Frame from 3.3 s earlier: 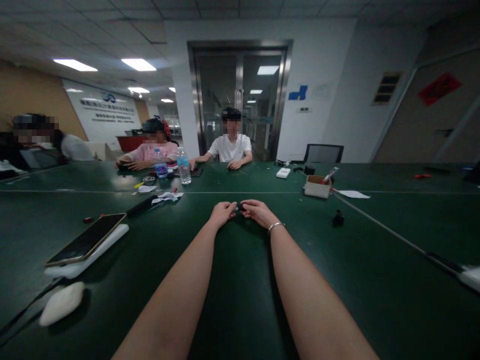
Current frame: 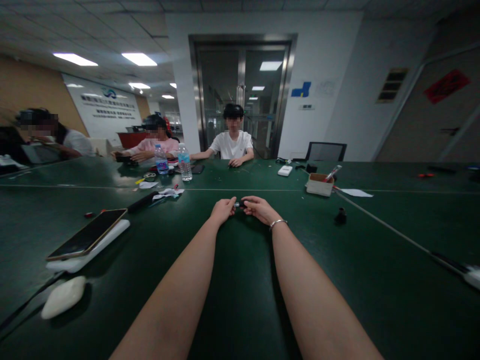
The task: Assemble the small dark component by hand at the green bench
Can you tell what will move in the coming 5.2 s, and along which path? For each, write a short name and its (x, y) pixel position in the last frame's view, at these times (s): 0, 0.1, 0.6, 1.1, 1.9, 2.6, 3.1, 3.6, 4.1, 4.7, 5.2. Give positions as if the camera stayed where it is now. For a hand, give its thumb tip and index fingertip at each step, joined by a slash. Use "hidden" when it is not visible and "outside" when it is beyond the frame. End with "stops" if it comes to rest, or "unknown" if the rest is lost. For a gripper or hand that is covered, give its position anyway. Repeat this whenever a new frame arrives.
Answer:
left hand: (236, 197)/(235, 210) (236, 197)/(236, 209) (239, 201)/(238, 205) (240, 201)/(237, 203) (238, 199)/(235, 207) (237, 197)/(234, 210) (235, 196)/(235, 209) (237, 198)/(237, 202) stops

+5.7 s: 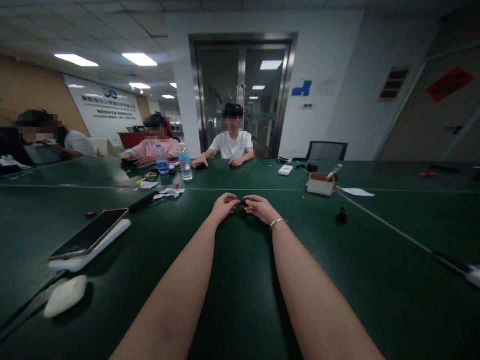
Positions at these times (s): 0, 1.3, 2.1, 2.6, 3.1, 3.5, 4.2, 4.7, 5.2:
left hand: (239, 200)/(237, 199) (239, 201)/(238, 201) (240, 202)/(238, 201) (240, 202)/(239, 201) (239, 200)/(237, 201) (241, 203)/(239, 202) (240, 202)/(239, 205) (240, 199)/(238, 207) (237, 197)/(236, 209)

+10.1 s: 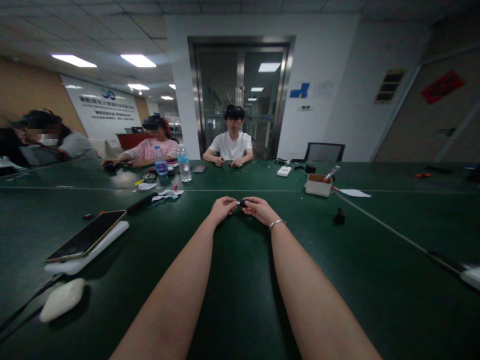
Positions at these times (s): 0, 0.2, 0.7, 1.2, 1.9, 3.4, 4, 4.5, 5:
left hand: (239, 202)/(237, 202) (238, 201)/(237, 204) (237, 199)/(236, 208) (235, 198)/(234, 210) (239, 201)/(235, 199) (235, 196)/(233, 211) (238, 198)/(235, 208) (239, 205)/(237, 200) (237, 199)/(235, 204)

